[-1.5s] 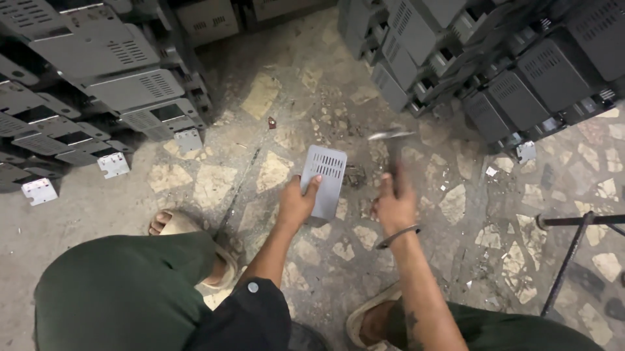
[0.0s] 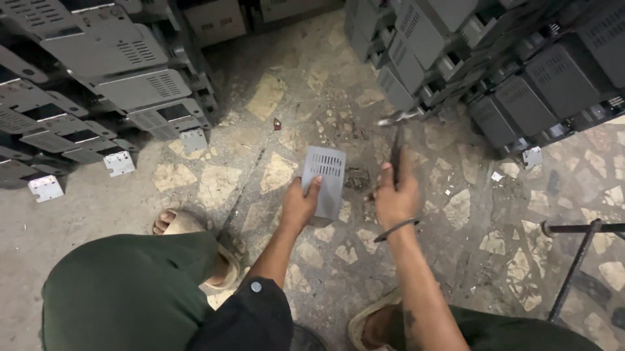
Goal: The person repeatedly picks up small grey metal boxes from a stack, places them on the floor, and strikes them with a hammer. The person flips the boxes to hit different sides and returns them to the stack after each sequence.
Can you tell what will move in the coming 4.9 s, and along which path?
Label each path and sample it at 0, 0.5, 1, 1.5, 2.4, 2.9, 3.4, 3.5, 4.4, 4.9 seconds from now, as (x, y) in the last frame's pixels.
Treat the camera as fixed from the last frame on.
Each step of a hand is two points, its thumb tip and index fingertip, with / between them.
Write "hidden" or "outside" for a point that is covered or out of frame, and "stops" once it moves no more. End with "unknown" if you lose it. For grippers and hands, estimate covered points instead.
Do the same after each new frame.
hammer with dark handle: (398, 140) (367, 153) (369, 184) (364, 179) (348, 185) (370, 150) (356, 157) (390, 134) (363, 150) (367, 137)
small grey vented metal box: (323, 184) (325, 183) (324, 177) (321, 202) (306, 189) (306, 195) stops
left hand: (320, 177)/(310, 187) (321, 179)/(310, 189) (312, 209)/(307, 201) (326, 180)/(320, 179) (302, 149)/(294, 160) (306, 171)/(297, 182) stops
right hand: (383, 167)/(397, 150) (370, 170)/(378, 159) (362, 203)/(372, 202) (369, 196)/(371, 191) (359, 203)/(356, 194) (374, 176)/(378, 167) (367, 172)/(368, 168) (383, 159)/(391, 150) (364, 174)/(369, 163) (365, 167)/(369, 153)

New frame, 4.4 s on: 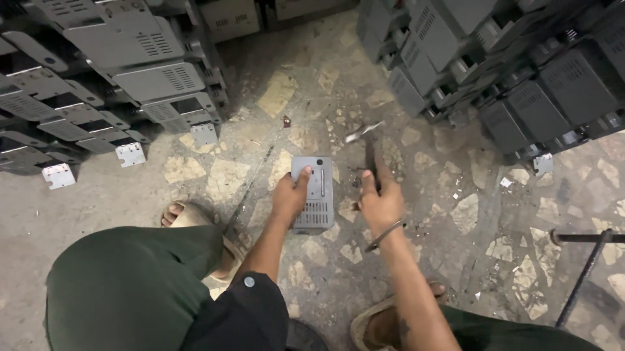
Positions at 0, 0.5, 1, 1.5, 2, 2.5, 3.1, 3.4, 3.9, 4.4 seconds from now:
hammer with dark handle: (369, 150) (373, 138) (356, 144) (354, 169) (354, 173) (399, 206) (393, 209) (410, 196) (401, 195) (369, 221)
small grey vented metal box: (312, 193) (312, 194) (311, 195) (314, 194) (315, 193) (323, 181) (324, 182) (319, 183) stops
right hand: (369, 174)/(375, 163) (370, 167)/(375, 154) (359, 169)/(361, 161) (363, 187)/(363, 179) (361, 192)/(360, 184) (390, 233)/(398, 217) (388, 236)/(395, 219) (402, 226)/(414, 208) (401, 222)/(408, 207) (354, 246)/(355, 239)

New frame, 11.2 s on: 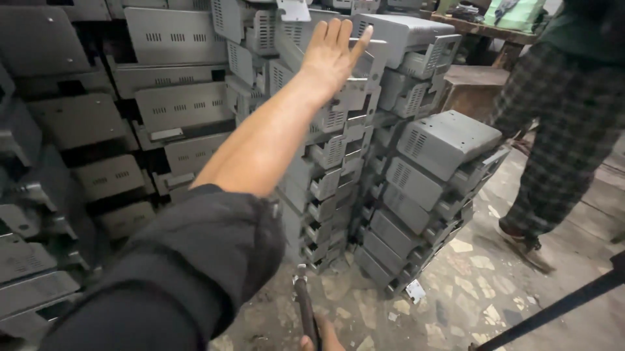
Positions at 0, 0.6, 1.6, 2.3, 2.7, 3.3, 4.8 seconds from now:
hammer with dark handle: (304, 297) (322, 312) outside outside outside outside outside
small grey vented metal box: (311, 37) (259, 182) outside outside outside outside outside
left hand: (329, 64)/(365, 23) (249, 238)/(202, 160) outside outside outside outside outside
right hand: (302, 339)/(315, 318) (324, 342)/(327, 331) outside outside outside outside outside

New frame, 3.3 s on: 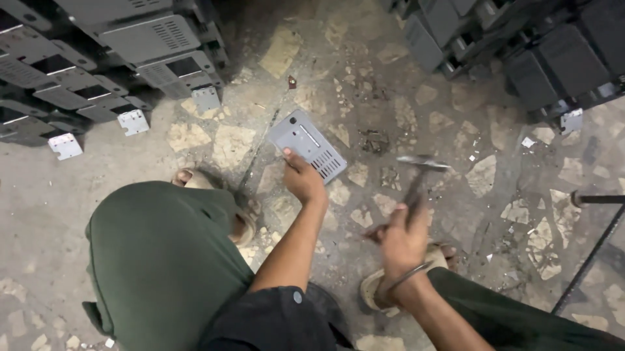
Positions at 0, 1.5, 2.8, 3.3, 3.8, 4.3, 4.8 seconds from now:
hammer with dark handle: (418, 183) (402, 139) (399, 136) (399, 139) (422, 126) (435, 116) (411, 149)
small grey vented metal box: (308, 148) (348, 166) stops
left hand: (288, 151)/(306, 155) (334, 152)/(336, 171) (333, 153)/(333, 172) (333, 152)/(335, 171) (335, 151)/(337, 171) (336, 151)/(338, 170) (320, 173)/(322, 173)
right hand: (402, 207)/(413, 193) (406, 155)/(413, 145) (399, 156)/(397, 147) (399, 159)/(400, 144) (417, 150)/(425, 131) (417, 148)/(428, 127) (399, 169)/(403, 157)

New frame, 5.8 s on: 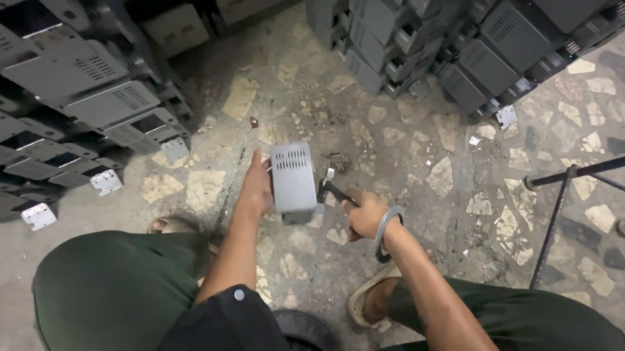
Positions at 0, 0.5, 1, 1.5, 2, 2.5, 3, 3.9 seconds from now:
hammer with dark handle: (334, 191) (376, 146) (393, 158) (387, 169) (380, 181) (379, 167) (376, 154) (354, 137)
small grey vented metal box: (294, 180) (293, 169) (294, 171) (292, 174) (291, 176) (293, 173) (294, 177) (300, 192)
left hand: (263, 152)/(283, 158) (288, 169)/(287, 177) (289, 169)/(292, 178) (287, 170)/(288, 181) (288, 172)/(287, 184) (289, 173)/(288, 181) (292, 175)/(292, 182) (306, 186)/(296, 195)
right hand: (342, 206)/(342, 198) (380, 173)/(380, 168) (389, 188)/(397, 174) (382, 194)/(388, 182) (373, 208)/(383, 193) (368, 199)/(378, 181) (375, 173)/(379, 161) (349, 162)/(353, 153)

